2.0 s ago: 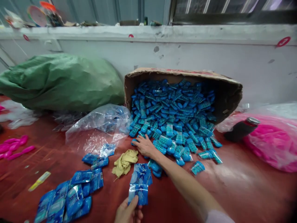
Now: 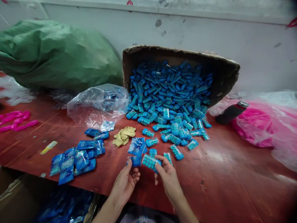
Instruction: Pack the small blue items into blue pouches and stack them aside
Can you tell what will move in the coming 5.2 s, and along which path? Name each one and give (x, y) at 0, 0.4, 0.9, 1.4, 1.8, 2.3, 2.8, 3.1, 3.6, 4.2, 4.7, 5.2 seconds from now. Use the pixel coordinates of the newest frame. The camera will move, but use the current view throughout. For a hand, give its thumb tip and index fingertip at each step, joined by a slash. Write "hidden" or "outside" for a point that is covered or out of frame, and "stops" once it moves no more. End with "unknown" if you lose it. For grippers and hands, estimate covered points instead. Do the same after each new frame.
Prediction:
blue printed pouch: (135, 161) (134, 161) (133, 160) (134, 162) (134, 163) (135, 165) (136, 164) (141, 168) (142, 169) (98, 148) (107, 153) (107, 153)
small blue dotted case: (151, 163) (149, 165) (150, 166) (150, 167) (150, 170) (150, 171) (143, 175) (145, 173) hidden hidden hidden hidden
small blue dotted case: (153, 153) (153, 153) (153, 153) (153, 153) (153, 153) (153, 153) (153, 153) (153, 153) (153, 153) (158, 148) stops
left hand: (133, 161)/(134, 165) (132, 161)/(134, 165) (133, 159)/(134, 163) (132, 160)/(134, 165) (133, 162)/(134, 167) (134, 163)/(135, 167) (138, 163)/(139, 165) (142, 168)/(146, 165) (143, 170)/(148, 171) (93, 154)/(105, 149) (130, 157)/(128, 156) (122, 149)/(120, 145)
right hand: (157, 161)/(155, 157) (151, 167)/(152, 161) (153, 168)/(154, 162) (155, 167)/(153, 162) (155, 167)/(153, 163) (153, 171)/(152, 164) (146, 178)/(143, 168) (148, 175)/(147, 162) (147, 175)/(145, 162) (152, 157)/(150, 153) (140, 152)/(140, 154) (128, 143)/(130, 133)

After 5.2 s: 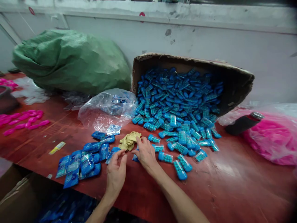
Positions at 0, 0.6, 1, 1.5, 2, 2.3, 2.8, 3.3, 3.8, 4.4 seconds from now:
blue printed pouch: hidden hidden (140, 157) (143, 168) (143, 167) (143, 167) (144, 169) (145, 170) (143, 173) (140, 169)
small blue dotted case: (166, 157) (166, 157) (166, 157) (166, 157) (166, 157) (166, 157) (160, 158) (161, 168) (160, 171) (150, 175)
left hand: (129, 156)/(127, 151) (131, 157)/(129, 147) (139, 166)/(133, 158) (144, 168)/(144, 170) (144, 165)/(143, 169) (145, 165)/(144, 170) (142, 168)/(140, 174) (142, 167)/(141, 174) (141, 169)/(142, 175) (143, 167)/(142, 168)
right hand: (134, 149)/(137, 139) (143, 156)/(143, 156) (147, 164)/(144, 164) (146, 166)/(147, 172) (144, 168)/(144, 172) (147, 166)/(146, 173) (160, 161)/(161, 156) (168, 162)/(167, 160) (164, 169)/(166, 166) (152, 181)/(154, 175)

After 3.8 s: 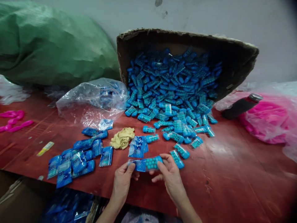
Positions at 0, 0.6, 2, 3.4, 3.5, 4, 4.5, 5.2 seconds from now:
blue printed pouch: (137, 165) (134, 162) (142, 164) (143, 167) (144, 167) (142, 166) (69, 152) (72, 150)
small blue dotted case: (154, 163) (144, 167) (148, 169) (148, 172) (149, 171) hidden hidden hidden
left hand: (135, 162)/(137, 168) (136, 160)/(137, 161) (144, 162)/(148, 162) (142, 164)/(144, 161) (143, 164)/(145, 162) (144, 165)/(148, 165) (79, 159)/(92, 153) (137, 157)/(138, 157)
right hand: (158, 161)/(161, 157) (147, 172)/(149, 166) (150, 168)/(149, 161) (151, 182)/(148, 160) (150, 182)/(146, 161) (145, 173)/(145, 164) (142, 157)/(141, 150) (141, 159)/(141, 149)

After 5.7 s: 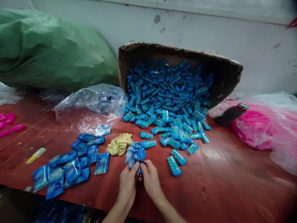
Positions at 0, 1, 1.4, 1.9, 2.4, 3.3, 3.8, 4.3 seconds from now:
blue printed pouch: (136, 165) (135, 166) (135, 167) (138, 173) (138, 172) (135, 168) (133, 170) (131, 166)
small blue dotted case: (149, 144) (157, 144) (156, 160) (156, 160) (156, 160) (149, 171) (149, 174) (144, 175)
left hand: (139, 162)/(139, 166) (134, 165)/(134, 171) (135, 164)/(134, 173) (140, 169)/(140, 171) (139, 170)/(140, 173) (134, 167)/(133, 173) (133, 168)/(134, 172) (134, 167)/(137, 169)
right hand: (141, 163)/(141, 169) (155, 148)/(155, 138) (160, 158)/(162, 154) (143, 165)/(144, 172) (146, 162)/(146, 173) (148, 171)/(148, 167) (146, 173)/(146, 169) (145, 178)/(142, 169)

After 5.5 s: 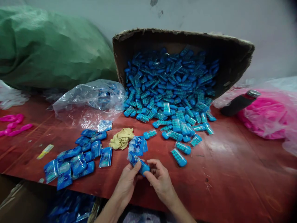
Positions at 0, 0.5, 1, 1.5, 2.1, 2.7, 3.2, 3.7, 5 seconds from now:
blue printed pouch: (138, 164) (142, 165) (142, 167) (142, 164) (141, 166) (141, 164) (138, 165) (69, 152) (69, 152)
left hand: (141, 162)/(144, 163) (143, 166)/(149, 165) (147, 168)/(152, 167) (144, 162)/(153, 164) (143, 166)/(145, 164) (141, 169)/(144, 167) (140, 172)/(142, 174) unknown
right hand: (146, 171)/(146, 163) (144, 180)/(145, 159) (145, 176)/(143, 162) (148, 172)/(144, 161) (145, 177)/(145, 162) (148, 174)/(147, 165) (145, 172)/(143, 164) (124, 147)/(126, 137) (142, 152)/(139, 156)

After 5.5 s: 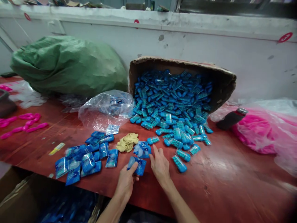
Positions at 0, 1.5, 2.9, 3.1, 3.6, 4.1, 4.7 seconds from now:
blue printed pouch: (137, 165) (148, 163) (145, 162) (145, 162) (145, 163) (149, 166) (146, 165)
small blue dotted case: (179, 164) (179, 164) (162, 168) (162, 168) (165, 166) (171, 162) (166, 163)
left hand: (138, 162)/(137, 165) (156, 164)/(151, 169) (146, 164)/(148, 169) (145, 164)/(148, 168) (146, 164)/(146, 168) (152, 169)/(149, 170) (146, 167)/(147, 171)
right hand: (152, 154)/(152, 145) (157, 162)/(155, 169) (162, 174)/(159, 162) (162, 173)/(159, 161) (165, 170)/(163, 160) (156, 166)/(155, 160) (165, 167)/(165, 157)

